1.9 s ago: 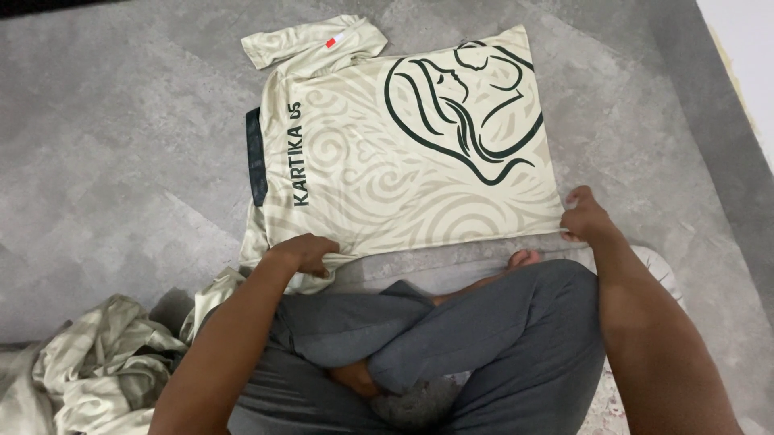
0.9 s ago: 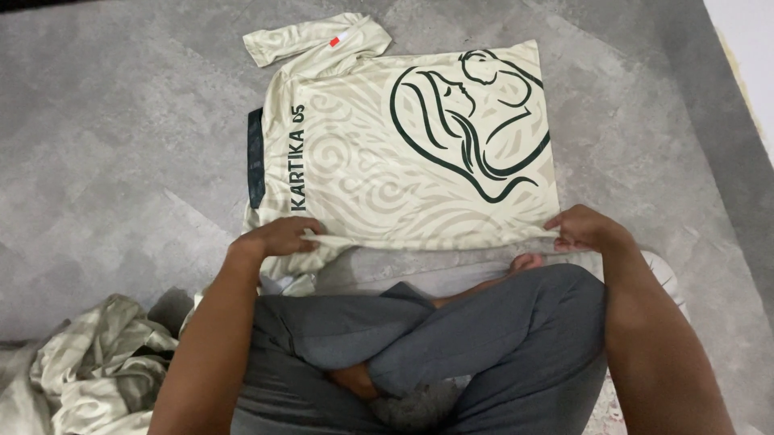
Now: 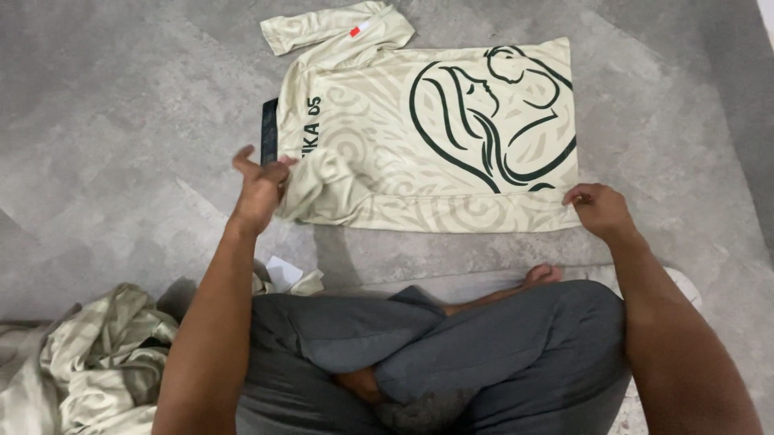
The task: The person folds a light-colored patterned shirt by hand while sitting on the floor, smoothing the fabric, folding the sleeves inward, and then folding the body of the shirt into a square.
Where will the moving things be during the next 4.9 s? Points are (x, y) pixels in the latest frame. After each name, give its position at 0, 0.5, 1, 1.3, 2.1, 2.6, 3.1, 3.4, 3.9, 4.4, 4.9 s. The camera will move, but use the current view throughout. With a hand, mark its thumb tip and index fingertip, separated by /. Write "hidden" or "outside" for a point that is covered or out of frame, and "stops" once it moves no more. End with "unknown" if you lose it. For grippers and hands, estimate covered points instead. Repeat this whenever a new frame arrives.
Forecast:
left hand: (286, 168)/(252, 150) (289, 179)/(272, 186) (275, 157)/(283, 166) (285, 188)/(283, 181) (277, 203)/(270, 201) (271, 224)/(268, 220) (281, 220)/(274, 224) (278, 218)/(272, 213) (283, 210)/(275, 204) (282, 225)/(271, 217) (277, 228)/(275, 236)
right hand: (576, 198)/(565, 201) (572, 199)/(564, 198) (555, 193)/(554, 193) (556, 193)/(557, 185) (577, 208)/(598, 191) (587, 200)/(593, 201) (577, 212)/(585, 213) (589, 206)/(589, 210) (583, 205)/(585, 211) (575, 213)/(586, 216) (582, 212)/(587, 218)

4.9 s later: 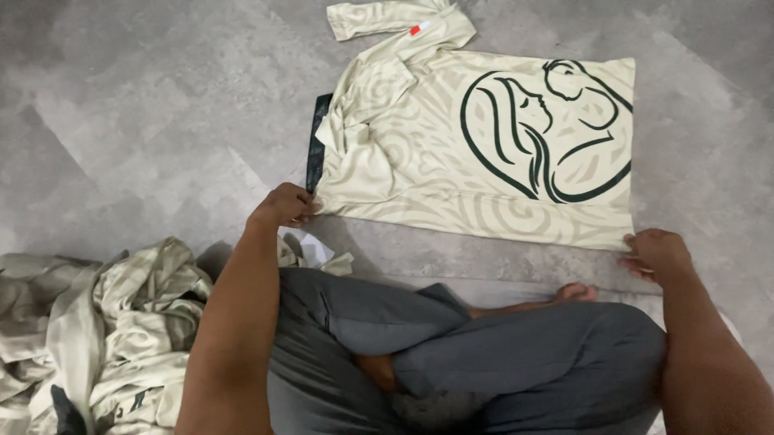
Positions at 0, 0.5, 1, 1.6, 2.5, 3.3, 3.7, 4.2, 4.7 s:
left hand: (319, 207)/(315, 213) (314, 209)/(311, 214) (315, 212)/(312, 215) (317, 208)/(310, 210) (385, 218)/(377, 213) (378, 211)/(375, 212) (379, 222)/(377, 215) (383, 228)/(383, 199) (383, 225)/(381, 198)
right hand: (627, 236)/(630, 244) (625, 245)/(638, 258) (629, 244)/(634, 255) (628, 239)/(631, 248) (442, 145)/(442, 123) (407, 127)/(405, 121) (545, 191)/(536, 202) (612, 207)/(611, 214) (636, 171)/(637, 164)

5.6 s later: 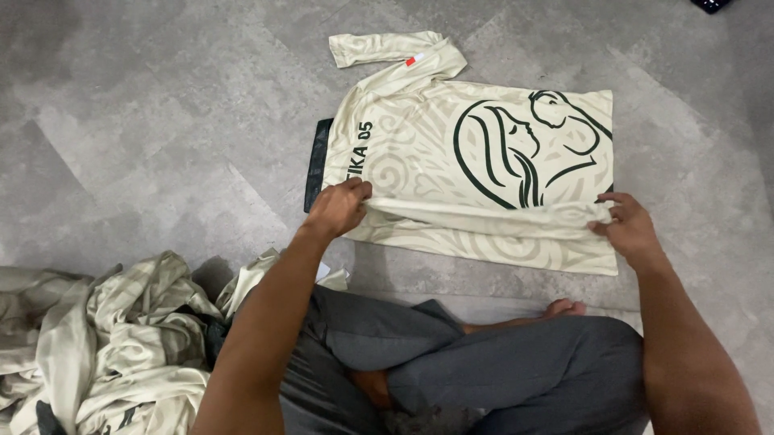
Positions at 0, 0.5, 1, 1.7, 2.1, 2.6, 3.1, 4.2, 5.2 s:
left hand: (358, 206)/(365, 197) (360, 232)/(355, 216) (325, 235)/(317, 228) (341, 222)/(332, 210) (373, 231)/(370, 216) (371, 235)/(370, 225) (372, 235)/(363, 223) (375, 235)/(360, 224) (460, 235)/(441, 195)
right hand: (587, 225)/(598, 201) (573, 234)/(585, 228) (582, 236)/(592, 227) (507, 206)/(508, 193) (391, 203)/(386, 191) (406, 180)/(404, 174) (389, 228)/(387, 200) (564, 210)/(574, 168) (537, 264)/(541, 229)

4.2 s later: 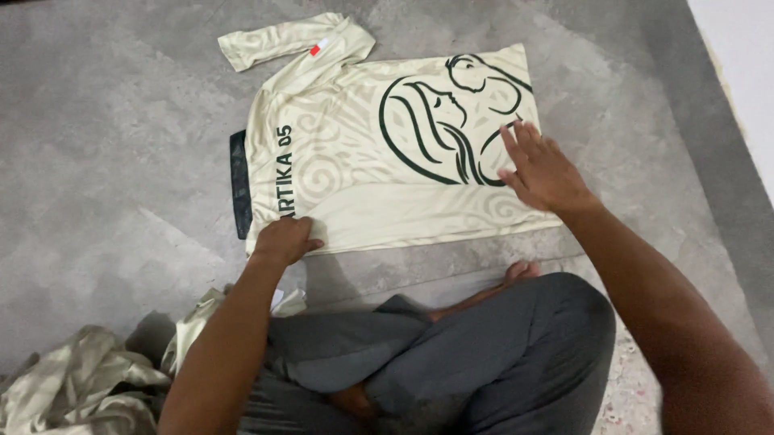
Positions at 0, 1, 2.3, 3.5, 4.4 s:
cream patterned long-sleeve shirt: (393, 157) (400, 152) (395, 158) (393, 180) (393, 183)
left hand: (321, 243)/(302, 236) (407, 222)/(379, 185) (265, 250)/(256, 257) (261, 284)/(242, 288) (258, 142)/(248, 126)
right hand: (500, 174)/(501, 130) (488, 231)/(484, 196) (538, 202)/(557, 215) (538, 239)/(551, 244) (529, 120)/(528, 109)

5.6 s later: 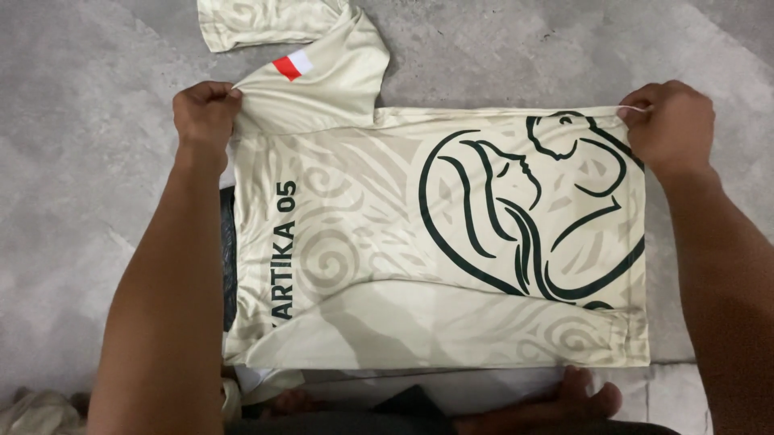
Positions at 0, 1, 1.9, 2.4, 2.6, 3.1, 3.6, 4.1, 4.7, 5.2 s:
cream patterned long-sleeve shirt: (433, 236) (436, 255) (437, 264) (442, 268) (444, 264) (444, 275) (431, 295) (430, 292) (440, 264) (438, 266)
left hand: (237, 94)/(240, 93) (268, 184)/(272, 175) (278, 179)/(284, 185) (300, 178)/(263, 167) (307, 178)/(277, 165) (300, 252)/(319, 217) (364, 342)/(377, 310) (296, 238)/(291, 224) (254, 189)/(240, 187) (252, 180)/(240, 184)
right hand: (625, 109)/(625, 106) (624, 203)/(599, 181) (617, 204)/(614, 192) (582, 221)/(585, 196) (578, 216)/(572, 197) (571, 222)/(560, 187) (380, 266)/(379, 225) (460, 313)/(452, 294) (615, 226)/(626, 199) (614, 210)/(643, 204)

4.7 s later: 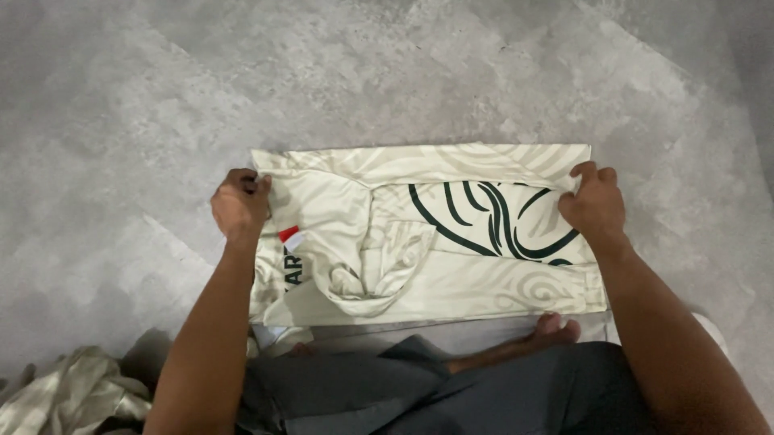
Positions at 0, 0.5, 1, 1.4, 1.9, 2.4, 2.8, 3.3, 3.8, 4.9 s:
left hand: (267, 179)/(255, 178) (266, 170)/(255, 175) (249, 173)/(250, 179) (254, 186)/(253, 176) (259, 178)/(259, 172) (258, 181)/(253, 160) (267, 181)/(250, 159) (325, 205)/(315, 168) (306, 198)/(271, 167) (310, 204)/(272, 168)
right hand: (570, 198)/(578, 175) (569, 185)/(593, 180) (590, 174)/(596, 178) (594, 196)/(587, 181) (587, 195)/(574, 167) (583, 180)/(582, 154) (585, 182)/(590, 152) (483, 207)/(480, 172) (507, 200)/(509, 166) (533, 173)/(546, 141)

